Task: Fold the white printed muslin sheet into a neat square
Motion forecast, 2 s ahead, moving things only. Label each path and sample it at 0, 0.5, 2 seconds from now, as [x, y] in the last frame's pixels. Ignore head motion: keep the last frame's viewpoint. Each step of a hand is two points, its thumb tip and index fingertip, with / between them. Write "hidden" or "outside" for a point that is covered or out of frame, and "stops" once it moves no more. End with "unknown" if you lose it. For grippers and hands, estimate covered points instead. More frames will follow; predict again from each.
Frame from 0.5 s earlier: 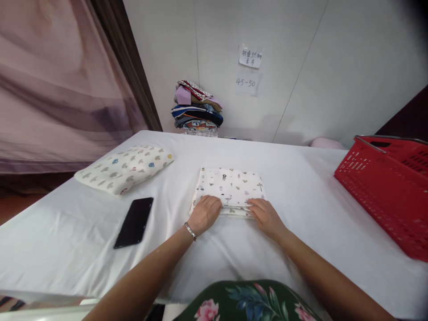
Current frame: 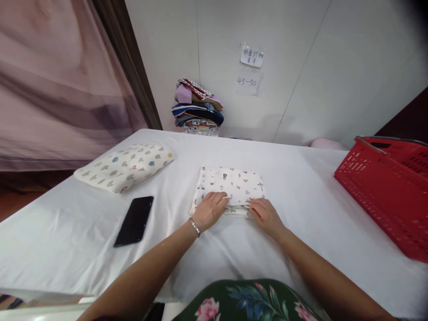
left hand: [225, 206]/[229, 202] [223, 205]/[225, 207] [196, 211]/[202, 211]
right hand: [253, 209]/[249, 210] [253, 210]/[247, 206] [249, 222]/[240, 215]

